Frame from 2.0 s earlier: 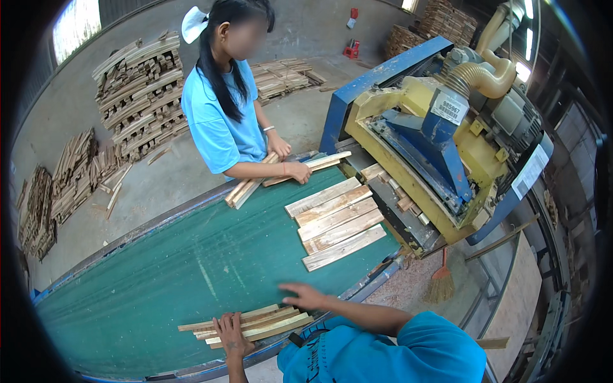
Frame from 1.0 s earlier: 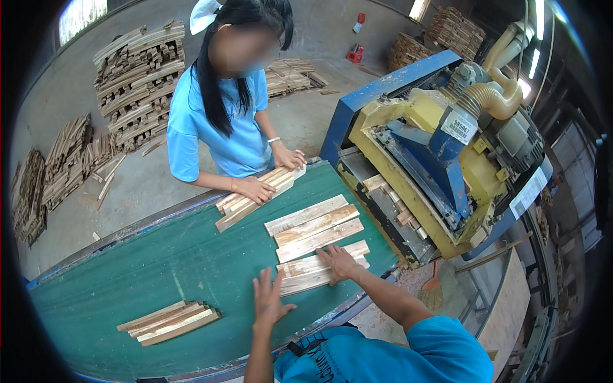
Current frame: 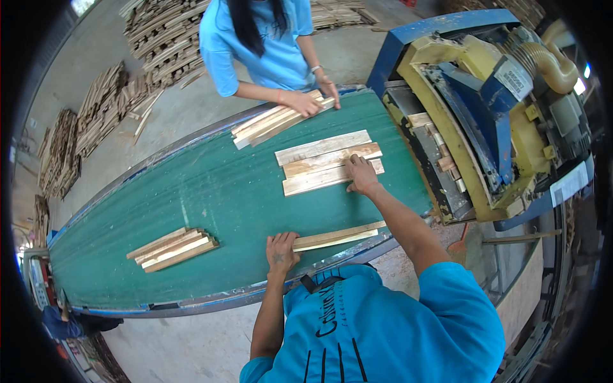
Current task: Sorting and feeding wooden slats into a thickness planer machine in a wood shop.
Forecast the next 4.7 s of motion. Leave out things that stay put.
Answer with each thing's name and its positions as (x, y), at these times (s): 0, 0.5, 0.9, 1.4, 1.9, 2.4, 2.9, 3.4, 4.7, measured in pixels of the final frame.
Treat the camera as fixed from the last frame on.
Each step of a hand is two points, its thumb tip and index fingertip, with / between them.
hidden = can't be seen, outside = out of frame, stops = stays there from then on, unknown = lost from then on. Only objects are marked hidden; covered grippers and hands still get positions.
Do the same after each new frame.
bundle of wooden slats: (330, 237) (316, 239) (311, 235) (301, 234) (303, 231) (305, 223) (265, 217) (246, 216) (171, 231)
pair of wooden slats: (328, 154) (328, 154) (319, 153) (308, 185) (331, 198) (350, 179) hidden hidden hidden
left hand: (300, 252)/(297, 239) (288, 252)/(290, 229) (280, 249)/(284, 228) (272, 248)/(275, 211) (281, 245)/(291, 209) (292, 241)/(299, 210) (273, 232)/(269, 203) (279, 234)/(260, 199) (331, 212)/(316, 195)
right hand: (348, 187)/(344, 165) (321, 209)/(317, 197) (324, 180)/(314, 145) (312, 216)/(305, 206) (318, 217)/(318, 209) (326, 214)/(323, 208) (302, 203)/(299, 194) (318, 163)/(315, 153) (347, 195)/(343, 191)

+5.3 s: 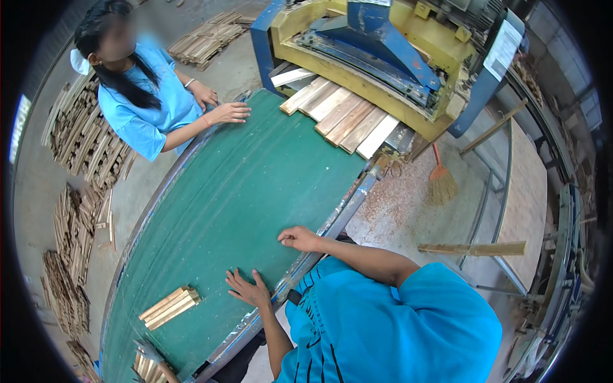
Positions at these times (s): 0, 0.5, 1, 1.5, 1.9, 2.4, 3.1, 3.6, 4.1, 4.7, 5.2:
bundle of wooden slats: (370, 133) (370, 133) (370, 133) (370, 133) (370, 133) (370, 133) (370, 133) (370, 133) (342, 191) (330, 201) (320, 228)
left hand: (254, 272)/(235, 270) (259, 250)/(240, 247) (258, 252)/(245, 244) (257, 257)/(240, 251) (257, 258)/(239, 253) (249, 270)/(236, 263) (251, 264)/(236, 267) (268, 269)/(255, 265) (334, 238)/(306, 210) (319, 239)/(296, 208) (310, 256)/(299, 242)
right hand: (283, 242)/(280, 238) (306, 222)/(305, 222) (305, 183)/(298, 190) (514, 277)/(477, 286) (513, 357)/(487, 365) outside (503, 373)/(461, 373) (371, 155)/(365, 164) (358, 199)/(338, 179) (340, 208)/(318, 191) (304, 215)/(293, 200)

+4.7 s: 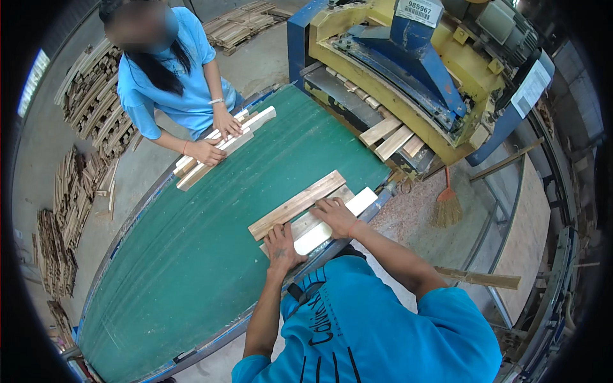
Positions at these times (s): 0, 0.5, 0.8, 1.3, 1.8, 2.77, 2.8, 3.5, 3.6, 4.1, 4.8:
bundle of wooden slats: (323, 221) (308, 246) (290, 239) (275, 252) (280, 254) (284, 249) (285, 249) (272, 258) (271, 258) (278, 254) (300, 233)
wooden slat: hidden hidden hidden hidden hidden (382, 140) (382, 140) (382, 140) (382, 140) (384, 142) (318, 199)
left hand: (306, 257)/(288, 223) (294, 273)/(286, 257) (269, 263)/(252, 242) (259, 271)/(235, 256) (261, 273)/(239, 261) (254, 277)/(236, 262) (253, 277)/(236, 263) (237, 275)/(226, 269) (235, 276)/(223, 270) (242, 270)/(231, 265) (262, 249)/(245, 234)
right hand: (332, 230)/(313, 209) (296, 232)/(286, 214) (291, 224)/(288, 221) (310, 246)/(298, 231) (323, 240)/(310, 221) (327, 176)/(325, 175) (324, 178)/(321, 176) (334, 175)/(331, 172) (336, 172)/(332, 168) (340, 180)/(333, 172) (294, 208)/(302, 204)

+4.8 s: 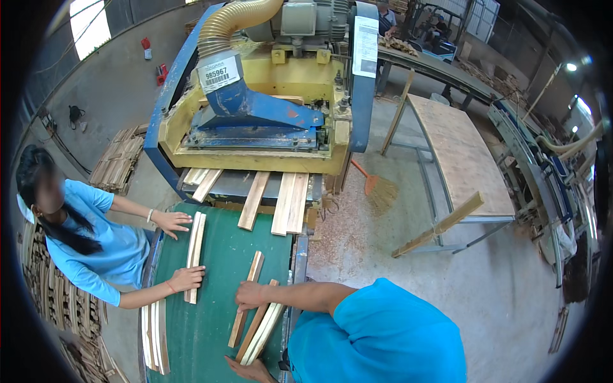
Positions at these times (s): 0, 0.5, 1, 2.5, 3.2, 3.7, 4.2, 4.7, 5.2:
bundle of wooden slats: (262, 327) (259, 329) (260, 336) (266, 325) (256, 342) (256, 345) (255, 352) (256, 359) (236, 370)
wooden slat: (246, 299) (252, 326) hidden hidden hidden hidden hidden hidden hidden
wooden slat: (284, 204) (284, 204) (282, 221) (249, 315) hidden hidden hidden hidden hidden
wooden slat: (254, 200) (254, 200) (254, 200) (246, 243) (241, 336) hidden hidden hidden hidden
left hand: (247, 356)/(224, 354) (248, 357)/(226, 357) (243, 363)/(225, 366) (269, 365)/(226, 359) (258, 364)/(220, 358) (259, 365)/(221, 353) (265, 364)/(234, 344) (267, 377)/(233, 359) outside/(222, 375)
right hand: (241, 313)/(246, 304) (255, 279)/(245, 269) (282, 258)/(266, 257) (260, 251)/(243, 244) (239, 308)/(242, 305) (251, 321)/(247, 310) (248, 331)/(244, 326) (222, 304)/(225, 313) (443, 382)/outside

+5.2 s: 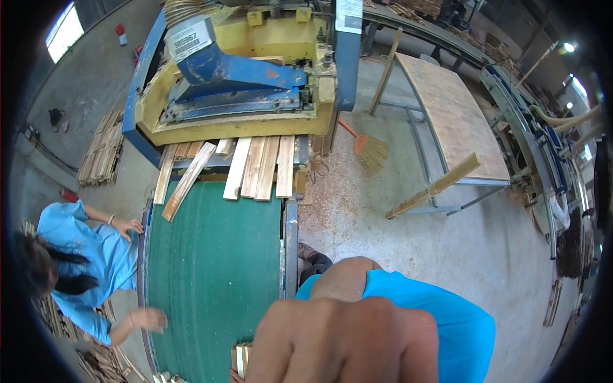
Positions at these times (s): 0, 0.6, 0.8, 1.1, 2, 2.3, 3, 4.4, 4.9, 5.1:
bundle of wooden slats: (242, 360) outside outside outside hidden hidden hidden hidden hidden hidden
bundle of wooden slats: hidden (263, 168) (263, 168) (277, 161) (269, 202) (259, 230) (260, 264) (254, 282) (255, 290) (249, 293)
pale wooden slat: hidden (235, 172) (235, 172) (235, 172) (235, 172) (235, 172) (234, 192) (231, 233) (245, 291) (241, 297)
left hand: (267, 374)/(230, 367) outside outside (255, 378)/(224, 373) (276, 252)/(251, 221) (258, 273)/(240, 251) (265, 304)/(243, 293) (260, 308)/(237, 297) (259, 316)/(228, 305) (260, 319)/(235, 310)
right hand: outside (242, 222)/(238, 215) (277, 198)/(260, 188) (284, 205)/(263, 180) (269, 288)/(257, 279) (265, 293)/(259, 297) (250, 237)/(233, 235) (238, 243)/(224, 237) (238, 296)/(238, 294) (229, 244)/(215, 242)

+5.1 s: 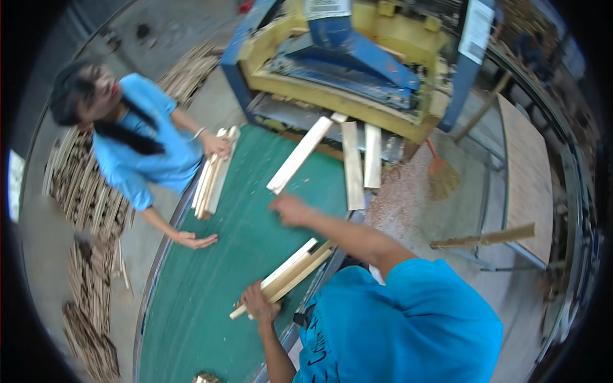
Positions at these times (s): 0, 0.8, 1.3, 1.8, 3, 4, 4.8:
bundle of wooden slats: (285, 278) (287, 275) (285, 273) (281, 275) (274, 281) (270, 284) (263, 302)
wooden slat: (300, 155) (296, 182) (284, 243) (286, 256) hidden hidden hidden
wooden slat: (352, 166) (352, 166) (352, 166) (341, 190) (295, 246) hidden hidden
left hand: (279, 300)/(260, 284) (273, 302)/(255, 283) (278, 293)/(255, 267) (268, 299)/(256, 275) (267, 307)/(252, 276) (262, 306)/(248, 280) (260, 314)/(247, 291)
right hand: (282, 219)/(270, 212) (268, 221)/(265, 217) (281, 243)/(273, 239) (337, 208)/(332, 188) (345, 184)/(357, 173) (387, 163)/(388, 162) (372, 183)/(369, 172)

